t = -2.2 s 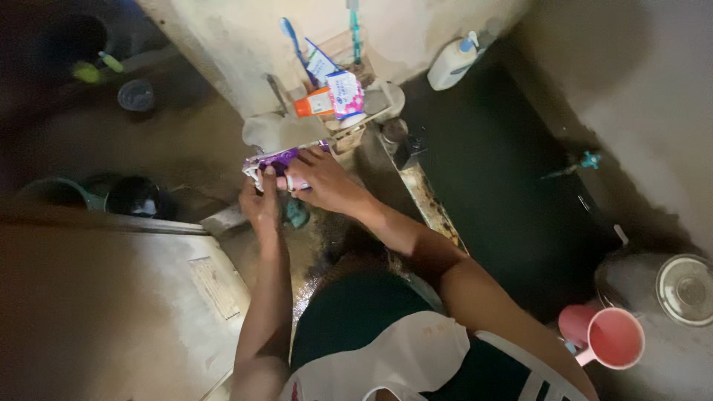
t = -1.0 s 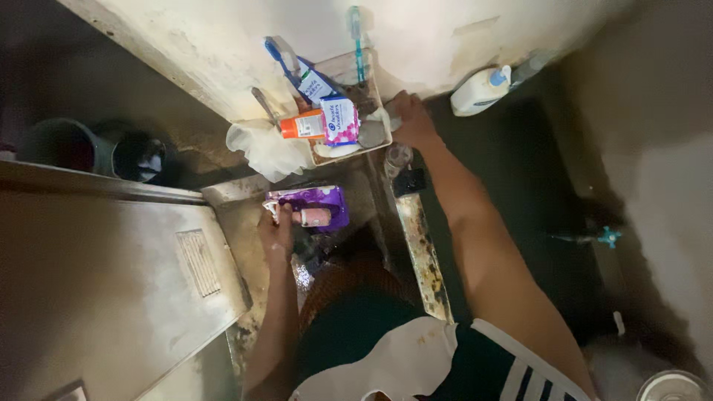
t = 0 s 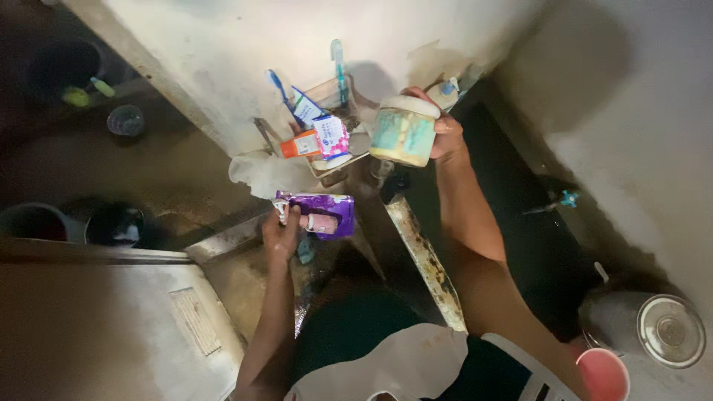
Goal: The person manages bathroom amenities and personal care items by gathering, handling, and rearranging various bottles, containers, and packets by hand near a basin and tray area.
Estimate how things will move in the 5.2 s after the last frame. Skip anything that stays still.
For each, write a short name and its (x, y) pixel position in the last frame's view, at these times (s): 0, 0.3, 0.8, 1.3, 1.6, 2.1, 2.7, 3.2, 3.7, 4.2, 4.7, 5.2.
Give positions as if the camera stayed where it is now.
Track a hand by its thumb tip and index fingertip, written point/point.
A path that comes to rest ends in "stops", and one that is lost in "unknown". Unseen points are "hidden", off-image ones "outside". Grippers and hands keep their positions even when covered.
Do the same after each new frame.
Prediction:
purple packet bunched with small pink bottle: (319, 217) (292, 229) (261, 240) (223, 255) (212, 267) (208, 272) (218, 275) (205, 287) (206, 290) (211, 282) (239, 274) (257, 249)
white-lidded jar with teal label: (403, 131) (384, 147) (350, 157) (212, 170) (194, 172) (158, 204) (160, 228) (146, 243) (141, 251) (142, 256) (179, 267) (318, 176)
left hand: (295, 208)/(292, 207) (266, 220)/(264, 220) (233, 232)/(234, 231) (190, 254)/(191, 254) (179, 269)/(179, 269) (176, 276)/(173, 273) (188, 275)/(184, 272) (174, 289)/(178, 290) (174, 291)/(175, 290) (177, 285)/(180, 285) (197, 265)/(195, 261) (224, 249)/(229, 250)
right hand: (437, 125)/(407, 89) (412, 131)/(372, 102) (376, 133)/(339, 117) (227, 157)/(225, 130) (214, 135)/(195, 132) (172, 231)/(152, 163) (171, 257)/(154, 198) (156, 269)/(128, 208) (150, 277)/(119, 216) (154, 285)/(121, 224) (188, 297)/(155, 242) (319, 211)/(323, 149)

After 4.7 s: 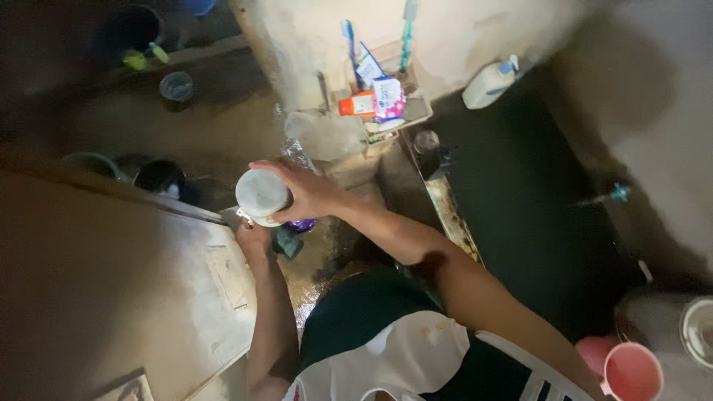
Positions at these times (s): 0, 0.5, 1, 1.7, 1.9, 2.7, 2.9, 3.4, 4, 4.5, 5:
purple packet bunched with small pink bottle: (299, 224) (320, 201) (352, 204) (376, 192) (385, 189) (357, 214) (355, 218) (362, 211) (372, 203) (372, 196) (327, 206)
white-lidded jar with teal label: (263, 196) (403, 124) (473, 85) (480, 172) (454, 208) (446, 220) stops
small clear round jar: (426, 143) (426, 143) (426, 143) (426, 143) (426, 143) (426, 143) (427, 139) (434, 115) (446, 109) (448, 131) (367, 181)
left hand: (263, 208)/(260, 206) (291, 195)/(294, 198) (328, 195)/(327, 199) (356, 178)/(350, 185) (370, 175)/(359, 174) (336, 201)/(331, 205) (333, 208)/(330, 214) (340, 201)/(336, 207) (350, 192)/(348, 196) (351, 183)/(346, 181) (307, 194)/(302, 197)
right hand: (272, 222)/(252, 164) (406, 155)/(425, 88) (468, 96)/(497, 58) (478, 181)/(501, 148) (454, 215)/(486, 188) (448, 141)/(446, 122) (433, 149)/(428, 127) (433, 113)/(435, 116) (454, 113)/(448, 93) (453, 146)/(453, 100) (365, 179)/(366, 159)

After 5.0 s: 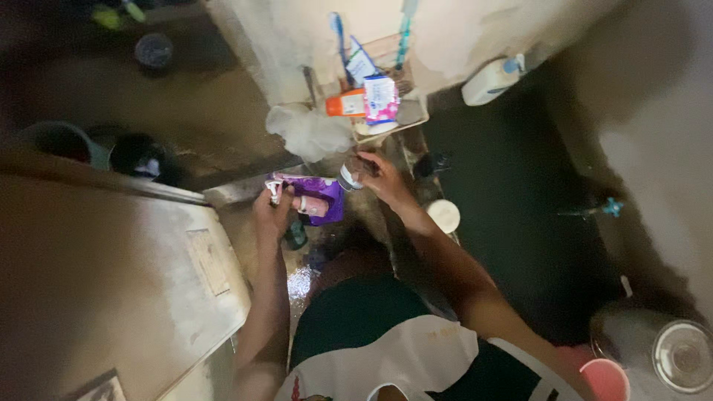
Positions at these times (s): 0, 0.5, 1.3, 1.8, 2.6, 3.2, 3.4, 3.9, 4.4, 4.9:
purple packet bunched with small pink bottle: (312, 200) (302, 202) (336, 187) (371, 183) (361, 176) (362, 178) (364, 175) stops
small clear round jar: (355, 174) (290, 177) (313, 168) (351, 166) (341, 163) (341, 165) (343, 163) (344, 161) (342, 159) (339, 157)
left hand: (291, 188)/(286, 190) (275, 185)/(283, 189) (294, 177)/(304, 175) (333, 173)/(341, 176) (324, 177)/(333, 174) (325, 177)/(332, 175) (327, 174)/(334, 171) (328, 170)/(337, 168) (325, 168)/(337, 170) (323, 168)/(330, 165)
right hand: (353, 174)/(355, 151) (292, 202)/(283, 150) (431, 120)/(429, 122) (397, 101)/(398, 88) (400, 76)/(389, 90) (397, 66)/(384, 83) (399, 71)/(386, 86) (393, 91)/(390, 95) (388, 101)/(391, 93) (420, 85)/(418, 76)

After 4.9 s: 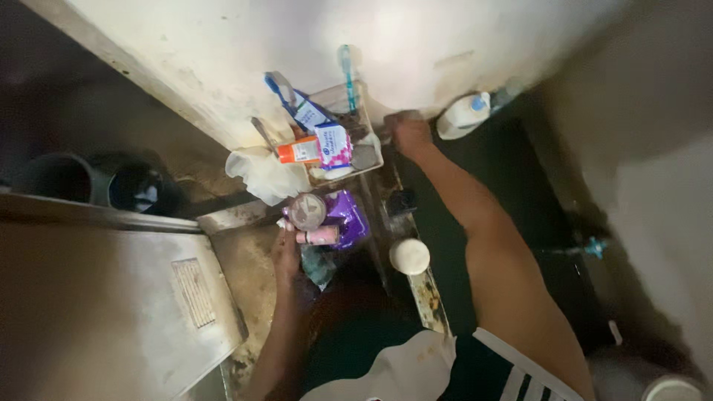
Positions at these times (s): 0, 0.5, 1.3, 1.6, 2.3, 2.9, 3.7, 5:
purple packet bunched with small pink bottle: (333, 225) (331, 230) (306, 250) (286, 249) (267, 239) (268, 236) (277, 230) (261, 243)
white-lidded jar with teal label: (409, 256) (409, 256) (409, 256) (409, 256) (414, 244) (404, 159) (376, 142) hidden
small clear round jar: (308, 212) (308, 212) (278, 225) (257, 232) (235, 224) (232, 226) (242, 225) (227, 234)
silver foil sachet: (384, 134) (398, 147) (306, 243) (294, 237) (274, 226) (273, 222) (280, 216) (266, 230)
left hand: (289, 226)/(299, 219) (288, 225)/(300, 227) (254, 242)/(271, 233) (233, 250)/(252, 236) (214, 242)/(234, 232) (212, 247)/(228, 229) (225, 243)/(239, 222) (207, 254)/(223, 238)
right hand: (392, 135)/(390, 126) (422, 147)/(424, 145) (320, 245)/(321, 238) (384, 232)/(386, 221) (404, 258)/(434, 231) (392, 171)/(421, 136) (366, 146)/(372, 142) (354, 164)/(360, 160)

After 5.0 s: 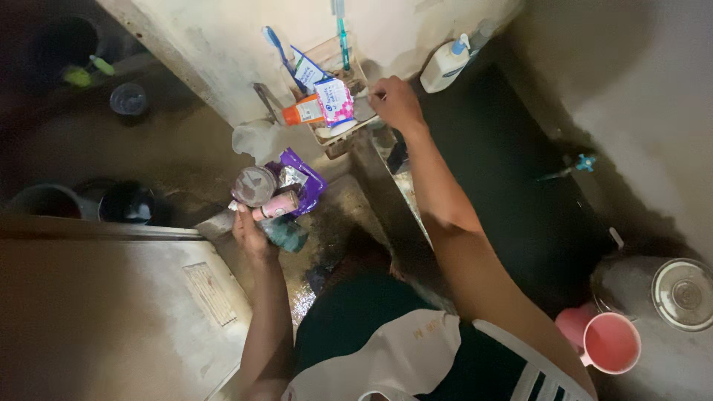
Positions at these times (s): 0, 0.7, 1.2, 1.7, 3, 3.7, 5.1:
purple packet bunched with small pink bottle: (290, 192) (285, 202) (285, 202) (283, 201) (278, 204) (288, 201) (324, 199)
small clear round jar: (255, 186) (250, 195) (250, 196) (249, 194) (242, 199) (253, 194) (300, 183)
silver foil sachet: (292, 177) (287, 187) (287, 187) (286, 186) (280, 190) (290, 188) (330, 186)
flat grey stone: (364, 108) (362, 100) (362, 105) (359, 105) (351, 80) (350, 90) (350, 90)
translucent plastic wrapper: hidden hidden hidden hidden hidden (375, 110) (355, 140)
left hand: (239, 207)/(251, 191) (232, 215)/(246, 200) (232, 215)/(244, 200) (232, 215)/(244, 201) (227, 221)/(239, 204) (237, 213)/(249, 202) (283, 198)/(291, 193)
right hand: (369, 98)/(374, 94) (362, 112)/(367, 88) (358, 121)/(365, 91) (354, 117)/(357, 98) (362, 73)/(366, 66) (385, 99)/(389, 96) (365, 170)/(363, 163)

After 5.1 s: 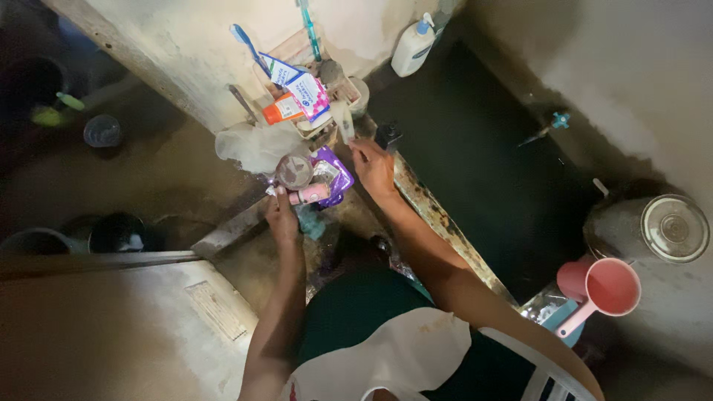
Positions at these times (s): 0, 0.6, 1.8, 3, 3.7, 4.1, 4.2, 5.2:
purple packet bunched with small pink bottle: (320, 185) (332, 174) (331, 176) (331, 178) (323, 183) (319, 189) (317, 187) (303, 176)
small clear round jar: (294, 172) (308, 152) (309, 152) (310, 155) (300, 163) (298, 168) (296, 165) (276, 163)
translucent plastic wrapper: (342, 119) (336, 134) (346, 147) (352, 177) (343, 185) (340, 190) (338, 188) (321, 178)
left hand: (279, 188)/(286, 184) (296, 172)/(306, 175) (295, 169)/(305, 175) (293, 172)/(304, 170) (282, 178)/(295, 174) (281, 181)/(293, 177) (278, 183)/(291, 180) (260, 177)/(276, 170)
right hand: (355, 147)/(353, 141) (357, 162)/(355, 155) (338, 117)/(335, 127) (341, 158)/(340, 148) (327, 165)/(320, 153) (323, 170)/(311, 155) (321, 169)/(307, 151) (312, 122)/(312, 118)

